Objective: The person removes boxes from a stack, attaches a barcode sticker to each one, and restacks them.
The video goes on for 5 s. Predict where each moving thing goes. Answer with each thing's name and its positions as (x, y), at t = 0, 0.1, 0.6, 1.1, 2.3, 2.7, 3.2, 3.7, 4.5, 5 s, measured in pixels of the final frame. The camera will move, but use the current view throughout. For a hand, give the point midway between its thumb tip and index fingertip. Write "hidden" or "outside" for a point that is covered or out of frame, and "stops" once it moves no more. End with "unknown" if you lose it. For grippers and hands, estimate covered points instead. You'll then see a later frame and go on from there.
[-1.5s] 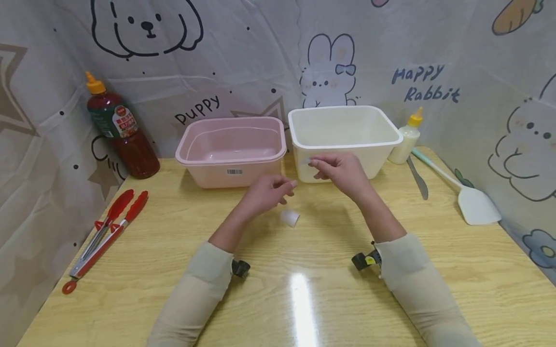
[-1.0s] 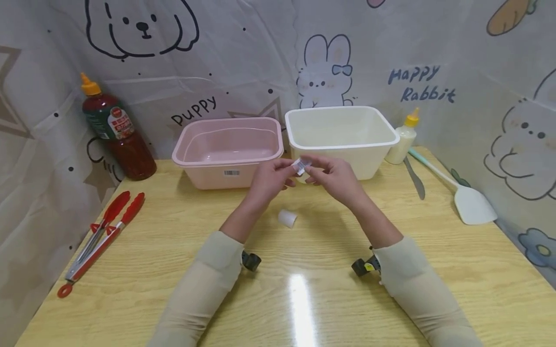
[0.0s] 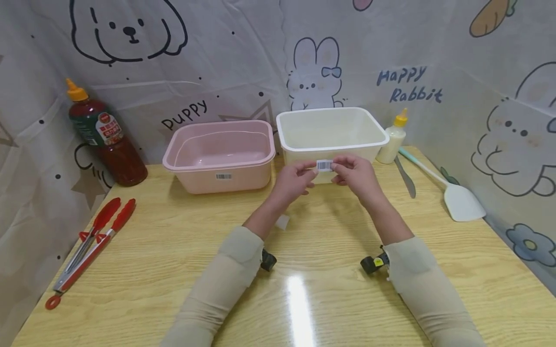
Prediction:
barcode sticker: (324, 166) (326, 165) (333, 165) (339, 160) stops
left hand: (316, 168) (317, 168) (326, 167) (332, 165) stops
right hand: (329, 164) (330, 164) (338, 163) (344, 160) (345, 158) (345, 157) (350, 154) (342, 156) stops

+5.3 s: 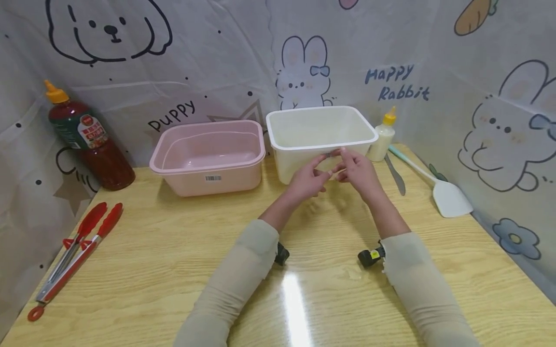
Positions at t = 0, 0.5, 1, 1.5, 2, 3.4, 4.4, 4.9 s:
left hand: (327, 163) (327, 165) (325, 165) (323, 165) (320, 165) (164, 131) (160, 152) (160, 152)
right hand: (334, 152) (333, 154) (334, 155) (338, 154) (336, 154) (362, 108) (360, 125) (365, 128)

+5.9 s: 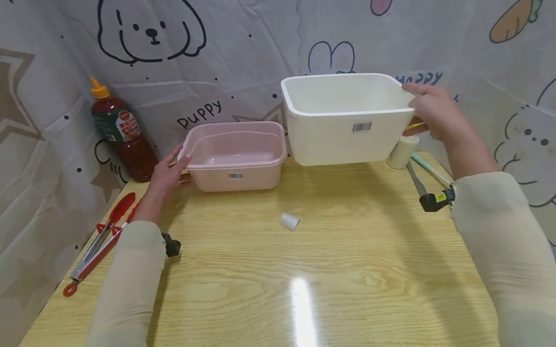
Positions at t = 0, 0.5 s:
white plastic box: (347, 118) (300, 112)
barcode sticker: (362, 126) (312, 118)
right hand: (400, 97) (353, 91)

